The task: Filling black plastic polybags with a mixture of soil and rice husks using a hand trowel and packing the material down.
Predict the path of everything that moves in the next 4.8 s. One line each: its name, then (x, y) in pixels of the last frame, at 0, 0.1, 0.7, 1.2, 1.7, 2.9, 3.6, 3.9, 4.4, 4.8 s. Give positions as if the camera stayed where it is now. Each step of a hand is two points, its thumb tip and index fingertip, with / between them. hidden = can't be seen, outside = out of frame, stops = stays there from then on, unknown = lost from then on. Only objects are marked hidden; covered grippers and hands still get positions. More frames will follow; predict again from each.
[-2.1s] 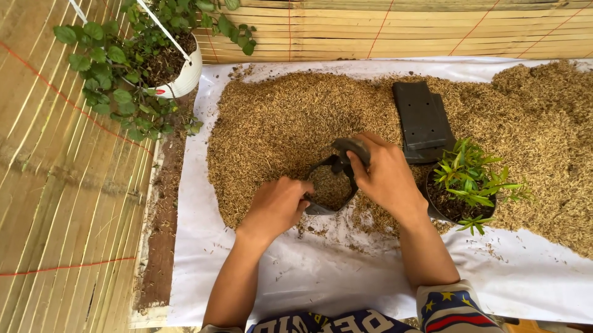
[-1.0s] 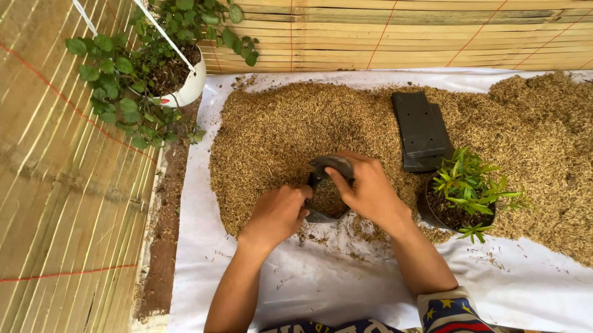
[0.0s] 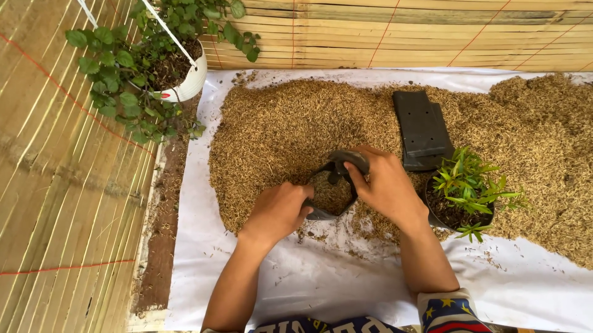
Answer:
black hand trowel: (346, 164) (352, 163) (348, 173) (329, 173) (362, 163) (352, 165) (331, 167) (347, 157) (351, 161) (358, 133)
left hand: (304, 212)/(308, 204) (317, 220)/(321, 209) (306, 216)/(310, 218) (300, 208)/(305, 213) (301, 208)/(304, 215) (300, 208)/(304, 215) (300, 208)/(305, 213) (300, 208)/(304, 214) (321, 207)/(317, 180) (344, 191)/(339, 178)
right hand: (348, 166)/(340, 161) (354, 165)/(347, 159) (348, 177)/(345, 181) (332, 179)/(326, 179) (364, 165)/(358, 163) (359, 168)/(354, 167) (333, 173)/(326, 169) (350, 159)/(344, 156) (353, 160)/(346, 150) (338, 174)/(346, 137)

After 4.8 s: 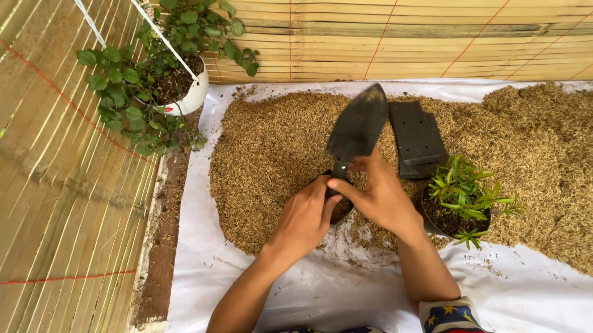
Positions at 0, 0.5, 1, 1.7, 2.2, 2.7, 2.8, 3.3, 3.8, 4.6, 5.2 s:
black hand trowel: (351, 142) (350, 140) (354, 146) (340, 160) (323, 163) (328, 152) (338, 152) (339, 155) (327, 185) (331, 181) (349, 165)
left hand: (339, 198)/(334, 185) (327, 216)/(314, 195) (319, 230)/(307, 200) (317, 230)/(306, 204) (316, 232)/(306, 205) (313, 231)/(305, 203) (313, 230)/(305, 203) (321, 184)/(299, 171) (307, 183)/(313, 180) (289, 209)/(307, 198) (292, 214)/(305, 200)
right hand: (332, 181)/(339, 146) (372, 156)/(369, 142) (373, 159)/(371, 147) (360, 172)/(358, 173) (340, 168)/(333, 166) (348, 161)/(340, 156) (360, 160)/(352, 155) (373, 168)/(360, 153) (328, 195)/(319, 180) (332, 181)/(325, 181) (350, 165)/(345, 168)

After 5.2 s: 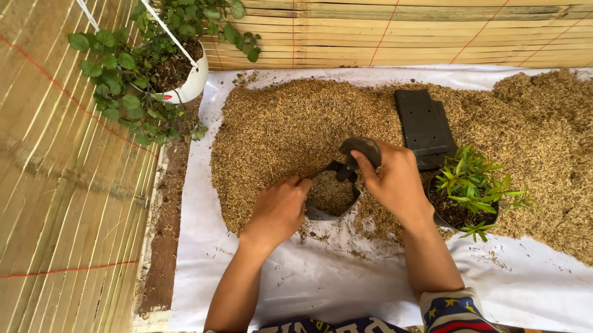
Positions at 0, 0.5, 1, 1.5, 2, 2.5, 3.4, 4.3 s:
black hand trowel: (356, 156) (343, 178) (338, 162) (334, 164) (342, 160) (366, 165) (336, 164) (353, 164)
left hand: (296, 206)/(309, 191) (297, 206)/(308, 205) (303, 206)/(307, 211) (303, 209)/(306, 205) (304, 212)/(306, 201) (309, 211)/(306, 205) (303, 213)/(308, 196) (307, 214)/(306, 204)
right hand: (357, 157)/(352, 159) (340, 180)/(336, 182) (337, 163)/(332, 165) (335, 166)/(328, 166) (343, 161)/(337, 159) (367, 163)/(366, 169) (335, 164)/(330, 165) (352, 165)/(348, 164)

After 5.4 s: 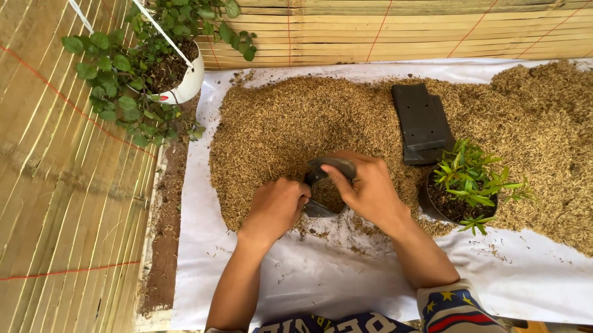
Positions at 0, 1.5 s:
black hand trowel: (325, 170) (336, 155)
left hand: (299, 203)/(307, 207) (304, 214)/(310, 204)
right hand: (326, 169)/(318, 165) (334, 156)/(330, 154)

